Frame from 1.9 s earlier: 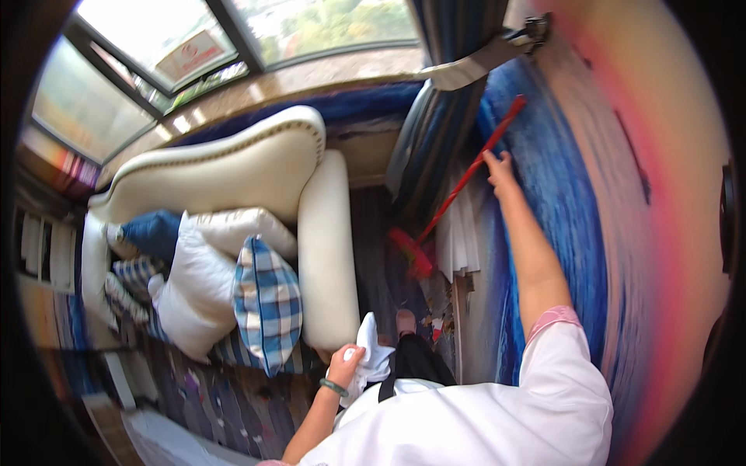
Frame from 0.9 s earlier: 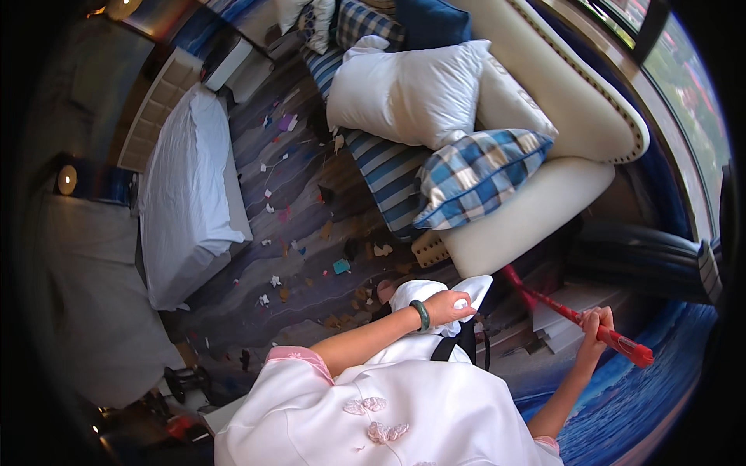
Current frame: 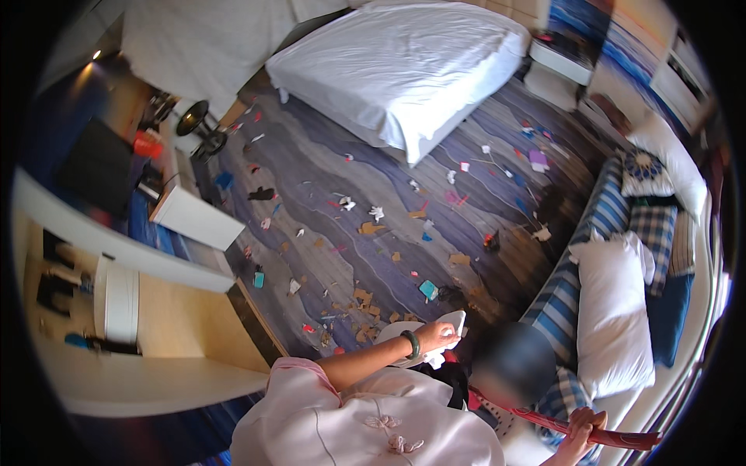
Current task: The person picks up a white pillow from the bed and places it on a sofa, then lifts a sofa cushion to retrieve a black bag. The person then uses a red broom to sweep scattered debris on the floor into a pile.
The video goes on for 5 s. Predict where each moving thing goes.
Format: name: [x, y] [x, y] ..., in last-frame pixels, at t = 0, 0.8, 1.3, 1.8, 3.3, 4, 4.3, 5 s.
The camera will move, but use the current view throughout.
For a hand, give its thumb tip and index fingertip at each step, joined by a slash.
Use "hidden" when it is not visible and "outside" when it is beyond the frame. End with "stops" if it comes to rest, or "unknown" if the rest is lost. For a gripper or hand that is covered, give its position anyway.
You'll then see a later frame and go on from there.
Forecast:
red broom: [539, 419] [591, 291] [588, 211] [572, 130] [570, 54] [550, 32] [559, 40] [576, 46]
white cloth: [443, 338] [467, 297] [485, 231] [466, 166] [459, 41] [496, 21] [496, 21] hidden
left hand: [459, 339]/[453, 338] [478, 294]/[475, 291] [492, 215]/[489, 214] [471, 146]/[468, 143] [461, 23]/[456, 22] [557, 10]/[558, 11] [566, 8]/[565, 14] [571, 12]/[575, 15]
right hand: [589, 425]/[584, 429] [638, 282]/[634, 295] [616, 181]/[616, 186] [597, 100]/[597, 104] [579, 38]/[580, 38] [547, 23]/[546, 22] [554, 37]/[555, 35] [578, 52]/[572, 48]

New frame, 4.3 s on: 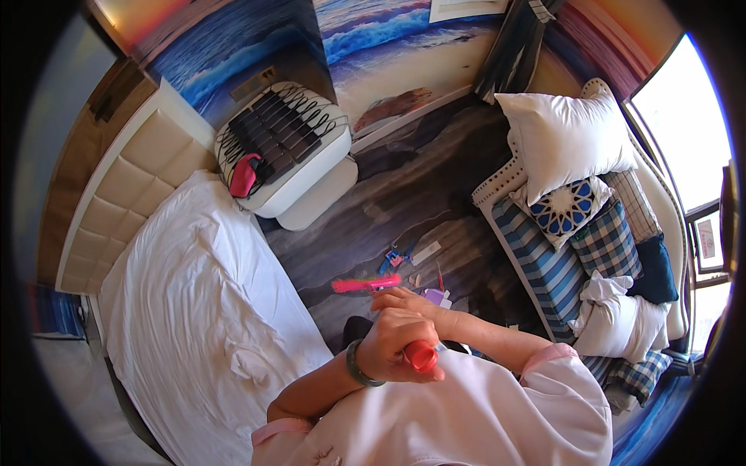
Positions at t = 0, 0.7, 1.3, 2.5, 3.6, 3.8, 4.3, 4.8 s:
red broom: [379, 291] [369, 187] [401, 107] [442, 70] [432, 66] [427, 78] [384, 109] [377, 112]
left hand: [444, 382]/[420, 351] [375, 261]/[377, 230] [381, 138]/[374, 125] [471, 61]/[463, 52] [460, 59]/[452, 53] [448, 73]/[441, 68] [393, 105]/[383, 101] [380, 117]/[370, 112]
right hand: [388, 327]/[375, 312] [393, 212]/[377, 222] [411, 134]/[402, 137] [439, 96]/[440, 97] [431, 94]/[432, 95] [425, 103]/[427, 104] [389, 139]/[389, 143] [386, 137]/[383, 141]

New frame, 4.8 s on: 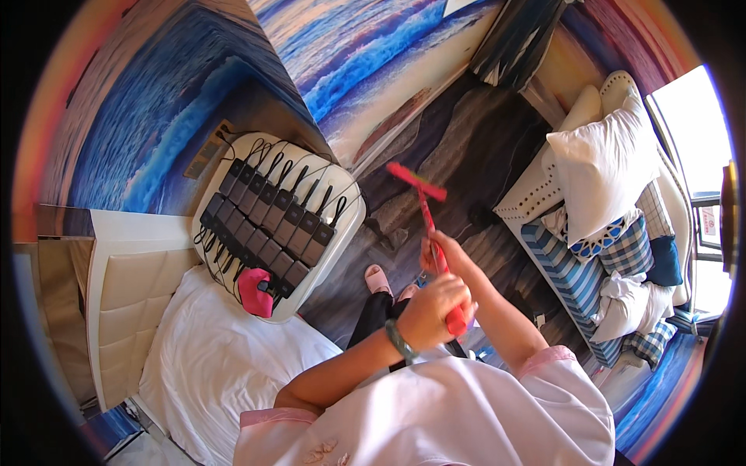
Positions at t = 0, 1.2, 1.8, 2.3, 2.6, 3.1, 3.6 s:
red broom: [430, 228] [426, 291] [380, 349] [404, 366] [398, 374] [477, 402] [468, 415]
left hand: [470, 305]/[459, 307] [439, 368]/[430, 373] [376, 441]/[375, 444] [402, 428]/[399, 423] [401, 450]/[402, 447] [482, 457]/[483, 453] outside
right hand: [430, 228]/[428, 239] [406, 289]/[405, 301] [371, 333]/[356, 334] [405, 348]/[400, 356] [393, 356]/[384, 362] [468, 386]/[463, 394] [456, 395]/[450, 402]

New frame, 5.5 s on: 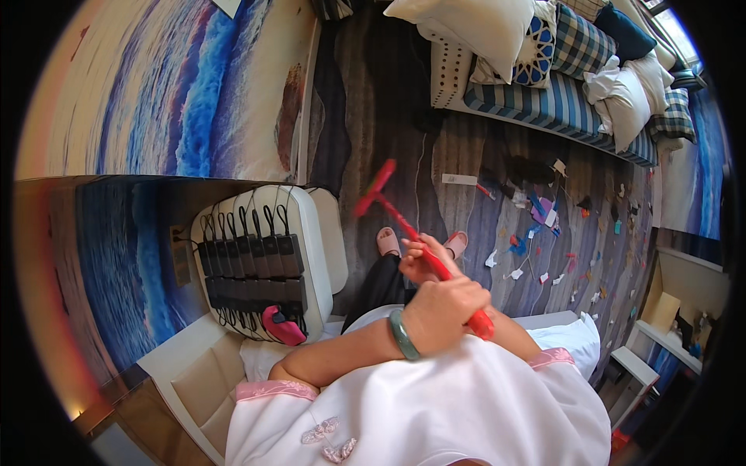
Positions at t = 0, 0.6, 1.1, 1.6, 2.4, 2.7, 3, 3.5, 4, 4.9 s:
red broom: [411, 233] [519, 227] [458, 235] [556, 225] [487, 161] [536, 210] [536, 207] [564, 218] [542, 205] [568, 220]
left hand: [489, 318]/[476, 311] [554, 322]/[544, 314] [519, 286]/[521, 279] [588, 314]/[585, 306] [520, 225]/[529, 218] [560, 296]/[569, 290] [558, 311]/[571, 300] [582, 294]/[595, 288] [569, 288]/[579, 283] [578, 311]/[588, 303]
right hand: [420, 232]/[412, 240] [510, 227]/[501, 233] [453, 232]/[455, 244] [544, 232]/[535, 236] [473, 161]/[473, 169] [532, 223]/[529, 229] [515, 221]/[513, 226] [554, 225]/[553, 231] [513, 212]/[511, 217] [543, 229]/[538, 233]

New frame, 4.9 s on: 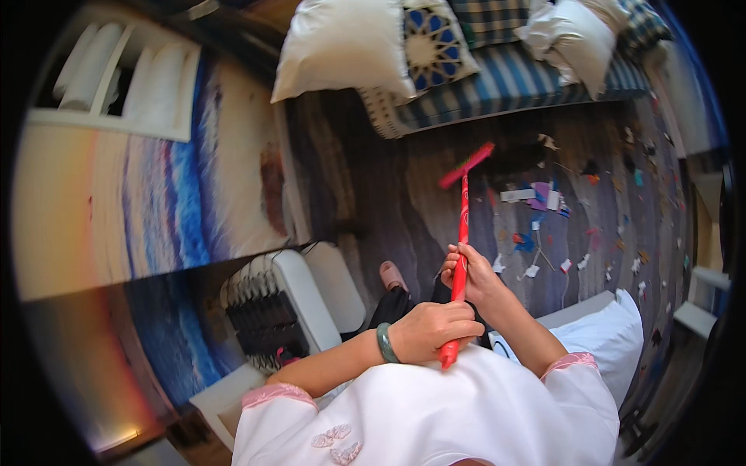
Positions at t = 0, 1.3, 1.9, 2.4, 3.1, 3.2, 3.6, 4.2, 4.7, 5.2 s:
red broom: [464, 231] [332, 234] [449, 197] [480, 174] [543, 170] [536, 191] [469, 294] [548, 268] [510, 312] [514, 269]
left hand: [467, 340]/[477, 331] [329, 325]/[332, 320] [470, 288]/[484, 275] [502, 259]/[521, 248] [469, 227]/[488, 226] [453, 231]/[470, 227] [451, 282]/[458, 273] [550, 269]/[550, 263] [509, 301]/[521, 296] [540, 253]/[537, 251]
right hand: [459, 242]/[453, 248] [351, 241]/[348, 248] [457, 215]/[450, 221] [476, 192]/[470, 198] [527, 199]/[517, 192] [517, 218]/[508, 209] [464, 292]/[456, 291] [539, 239]/[534, 237] [495, 280]/[491, 276] [508, 237]/[505, 235]

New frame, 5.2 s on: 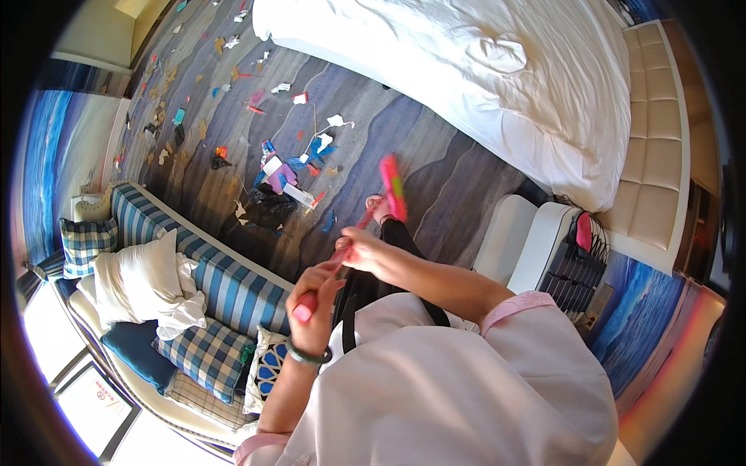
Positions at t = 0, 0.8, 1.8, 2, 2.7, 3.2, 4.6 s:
red broom: [359, 227] [472, 201] [430, 214] [443, 215] [426, 222] [425, 228] [468, 259]
left hand: [331, 281]/[334, 288] [455, 230]/[452, 229] [414, 268]/[407, 269] [438, 249]/[432, 248] [420, 290]/[415, 274] [412, 339]/[421, 301] [428, 310]/[435, 301]
right hand: [341, 230]/[343, 235] [456, 195]/[453, 203] [427, 209]/[427, 217] [449, 207]/[447, 215] [437, 224]/[439, 231] [428, 241]/[431, 243] [466, 265]/[465, 267]

